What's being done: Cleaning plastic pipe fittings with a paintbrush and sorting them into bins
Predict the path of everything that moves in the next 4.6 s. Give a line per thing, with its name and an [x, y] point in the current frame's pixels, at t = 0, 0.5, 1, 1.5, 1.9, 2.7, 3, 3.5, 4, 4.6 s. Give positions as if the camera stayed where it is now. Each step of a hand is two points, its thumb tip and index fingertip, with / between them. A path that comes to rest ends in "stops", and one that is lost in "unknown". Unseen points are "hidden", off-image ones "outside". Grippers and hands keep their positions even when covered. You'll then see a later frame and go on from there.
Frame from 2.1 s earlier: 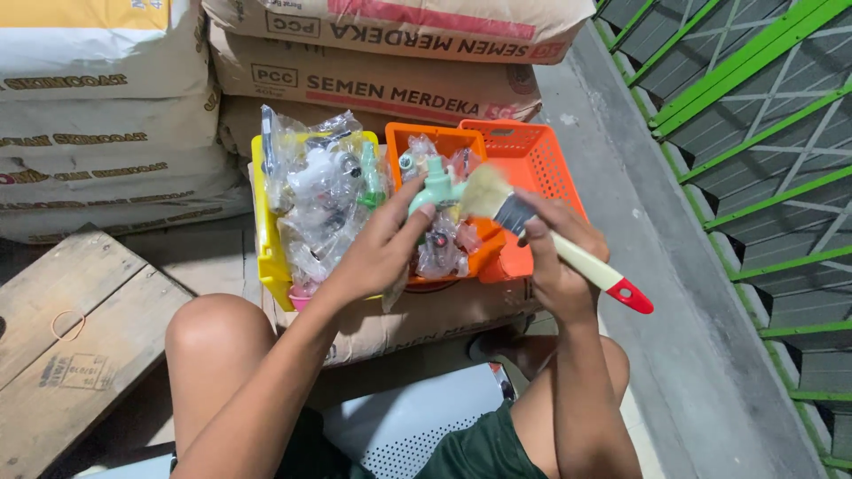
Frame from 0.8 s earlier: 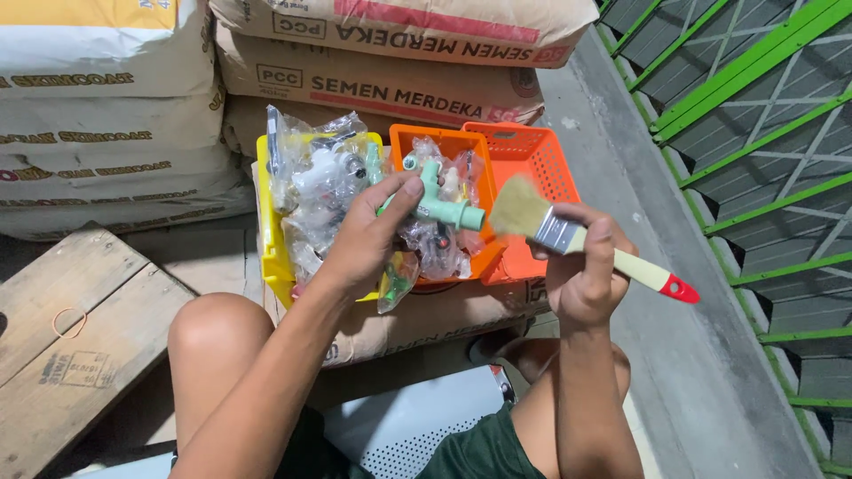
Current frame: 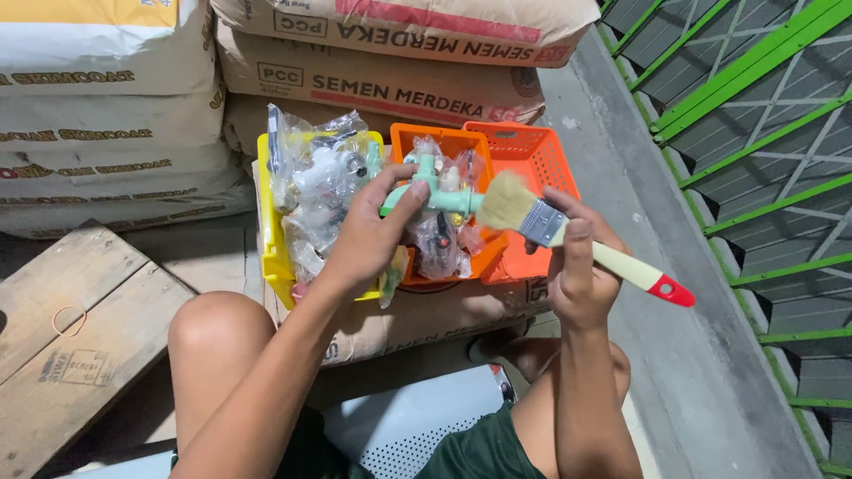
mint green plastic faucet: [431, 197] [442, 212] [443, 196] [413, 191] [442, 241] [463, 238] [462, 233] [460, 227] [455, 214] [427, 175]
paintbrush with red-tipped cream handle: [580, 242] [546, 236] [546, 225] [529, 231] [552, 221] [567, 226] [578, 235] [578, 243] [574, 249] [549, 258]
clear plastic wrapper with green print: [393, 278] [397, 278] [402, 278] [410, 283] [405, 299] [393, 296] [390, 296] [390, 295] [391, 292] [392, 281]
left hand: [419, 187]/[427, 174] [446, 227]/[454, 181] [441, 209]/[441, 193] [412, 165]/[431, 187] [444, 219]/[463, 257] [452, 228]/[437, 268] [454, 227]/[434, 265] [456, 219]/[441, 265] [446, 211]/[451, 256] [411, 184]/[432, 222]
right hand: [577, 221]/[551, 195] [526, 226]/[532, 187] [544, 214]/[527, 172] [528, 225]/[511, 180] [549, 210]/[533, 173] [593, 214]/[548, 192] [593, 220]/[550, 199] [587, 232]/[544, 211] [574, 236]/[535, 215] [534, 238]/[509, 215]

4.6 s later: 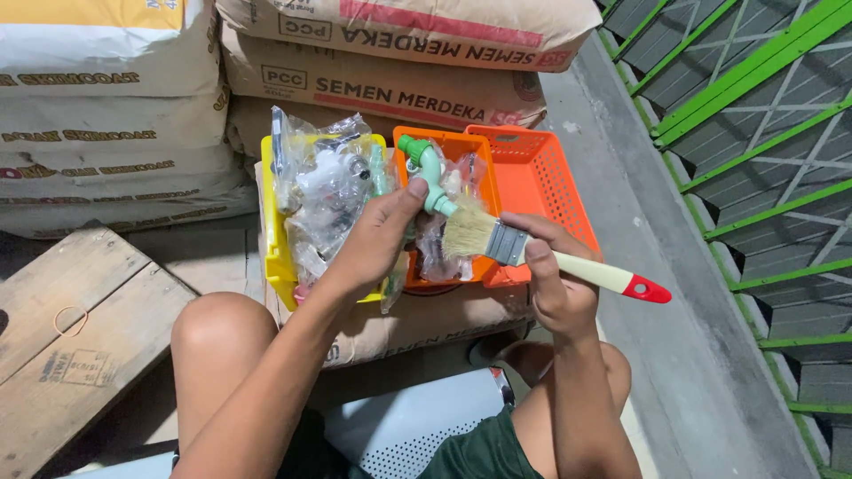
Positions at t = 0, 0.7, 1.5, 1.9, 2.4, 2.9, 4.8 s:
paintbrush with red-tipped cream handle: [551, 259] [556, 256] [589, 240] [554, 257] [573, 246] [552, 256] [329, 452]
clear plastic wrapper with green print: [394, 282] [400, 283] [393, 276] [406, 292] [398, 288] [410, 295] [400, 279]
left hand: [413, 185]/[435, 224] [430, 197]/[441, 234] [406, 183]/[425, 221] [437, 205]/[445, 242] [427, 198]/[427, 238] [432, 202]/[459, 237] [420, 190]/[433, 226]
right hand: [536, 240]/[511, 216] [544, 241]/[519, 215] [596, 224]/[567, 199] [540, 234]/[522, 209] [576, 233]/[547, 209] [556, 240]/[528, 213] [491, 409]/[351, 401]

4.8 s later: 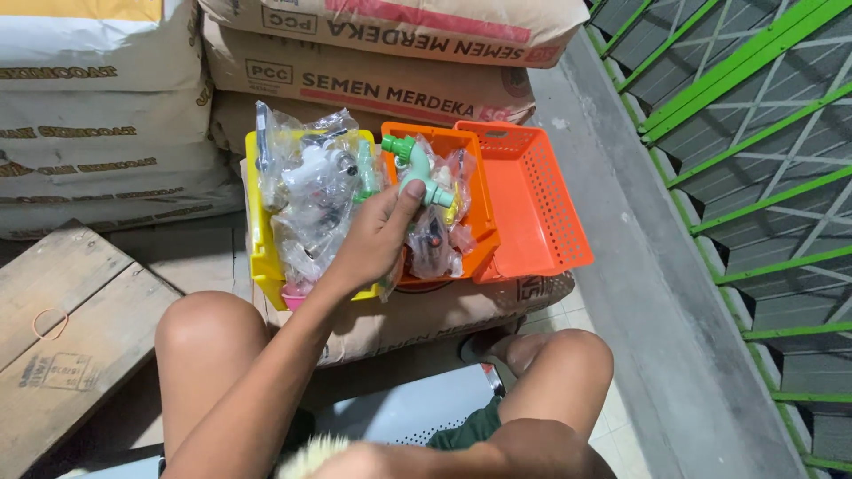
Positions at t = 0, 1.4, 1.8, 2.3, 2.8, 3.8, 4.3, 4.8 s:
mint green plastic faucet: [419, 173] [426, 185] [448, 208] [447, 207] [443, 198] [468, 219] [482, 191] [490, 195]
paintbrush with red-tipped cream handle: [314, 459] [542, 241] [555, 243] [582, 240] [566, 236] [536, 235] [539, 239] [546, 245]
clear plastic wrapper with green print: [390, 278] [384, 285] [385, 295] [379, 299] [390, 292] [384, 301] [404, 295] [400, 285]
left hand: [409, 188]/[423, 224] [410, 203]/[434, 217] [439, 213]/[447, 252] [438, 211]/[428, 255] [431, 209]/[448, 238] [456, 236]/[457, 239] [443, 221]/[456, 203] [440, 208]/[440, 182]
right hand: [480, 411]/[338, 404] [532, 223]/[508, 196] [549, 224]/[517, 206] [586, 216]/[539, 209] [570, 213]/[526, 196] [501, 216]/[484, 204] [508, 214]/[495, 192] [494, 219]/[499, 199]

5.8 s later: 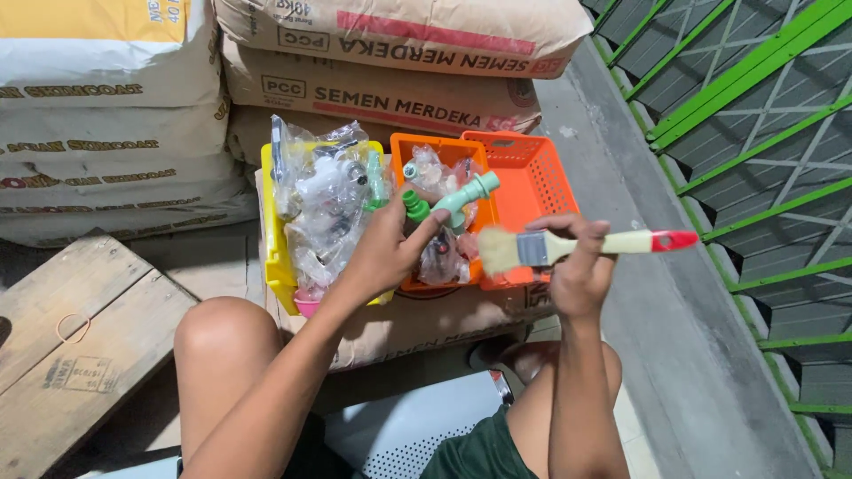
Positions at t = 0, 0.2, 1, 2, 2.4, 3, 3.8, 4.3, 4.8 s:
mint green plastic faucet: [450, 205] [456, 215] [460, 210] [432, 221] [437, 221] [436, 221] [448, 221] [436, 213] [437, 205]
paintbrush with red-tipped cream handle: [583, 246] [550, 254] [556, 263] [579, 255] [583, 256] [575, 250] [596, 248] [547, 255] [595, 247]
left hand: [444, 220]/[439, 205] [447, 237]/[441, 217] [446, 225]/[444, 209] [415, 203]/[413, 223] [417, 202]/[416, 222] [418, 205]/[420, 221] [440, 221]/[439, 216] [434, 219]/[436, 209] [422, 196]/[424, 203]
right hand: [604, 222]/[531, 226] [541, 240]/[519, 217] [545, 237]/[528, 208] [584, 229]/[539, 221] [591, 230]/[547, 222] [583, 225]/[538, 225] [607, 223]/[562, 217] [539, 232]/[517, 208] [596, 229]/[567, 207]

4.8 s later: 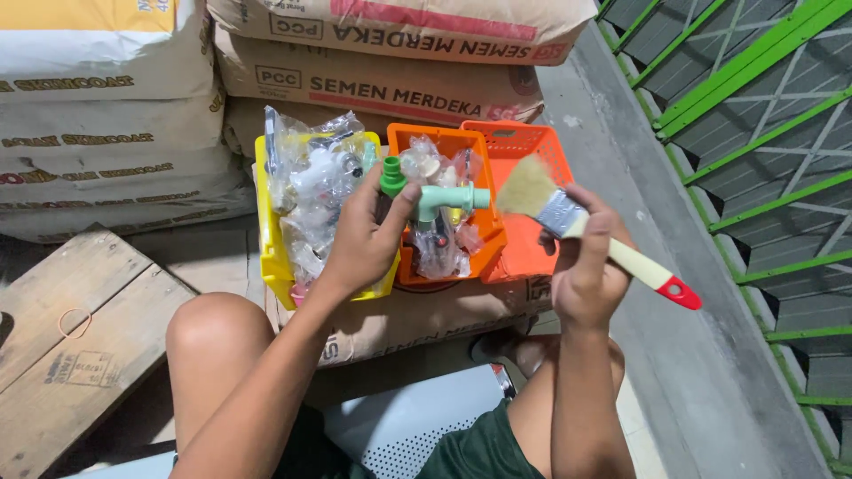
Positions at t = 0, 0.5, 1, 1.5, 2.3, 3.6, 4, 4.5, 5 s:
mint green plastic faucet: [431, 197] [433, 212] [414, 195] [414, 206] [431, 248] [410, 212] [411, 216] [397, 196] [396, 198]
paintbrush with red-tipped cream handle: [595, 238] [573, 240] [564, 247] [567, 237] [533, 247] [561, 254] [556, 256] [541, 255] [529, 270]
clear plastic wrapper with green print: hidden [387, 286] [383, 270] [382, 273] [392, 290] [387, 270] [385, 270] [371, 266] [369, 271]
left hand: [415, 188]/[418, 194] [428, 199]/[426, 212] [391, 177]/[399, 197] [399, 177]/[407, 198] [430, 208]/[449, 230] [394, 168]/[409, 202] [397, 172]/[407, 203] [373, 160]/[387, 188] [379, 163]/[390, 194]
right hand: [596, 219]/[566, 197] [586, 221]/[541, 206] [575, 229]/[536, 208] [568, 220]/[535, 198] [521, 227]/[509, 193] [557, 231]/[524, 212] [548, 234]/[509, 224] [533, 233]/[500, 223] [507, 248]/[478, 238]

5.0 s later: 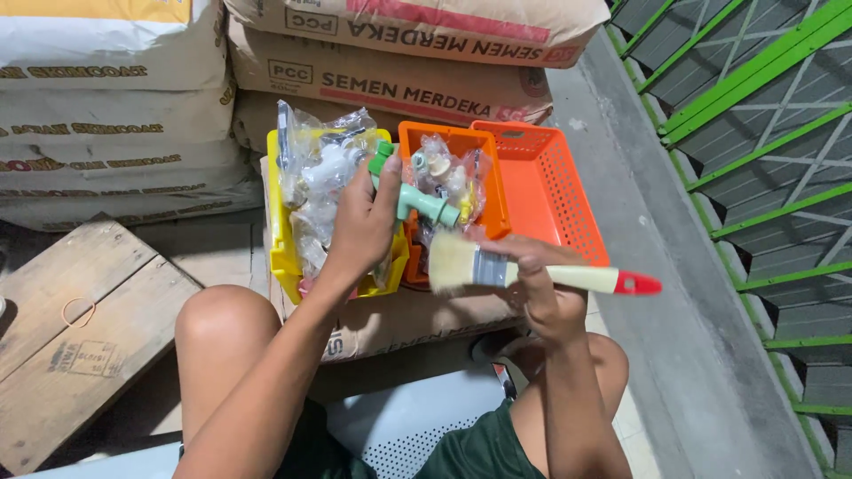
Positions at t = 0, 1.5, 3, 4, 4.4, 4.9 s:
mint green plastic faucet: [410, 197] [415, 193] [416, 228] [408, 205] [400, 198] [433, 202]
paintbrush with red-tipped cream handle: [542, 273] [562, 257] [545, 257] [557, 260] [585, 250] [562, 216]
left hand: [394, 161]/[404, 193] [394, 157]/[410, 192] [402, 178]/[416, 222] [389, 170]/[398, 199] [374, 160]/[391, 191] [417, 183]/[417, 201]
right hand: [521, 250]/[491, 239] [558, 237]/[522, 219] [542, 248]/[506, 216] [547, 246]/[512, 221] [595, 224]/[526, 239] [550, 209]/[546, 219]

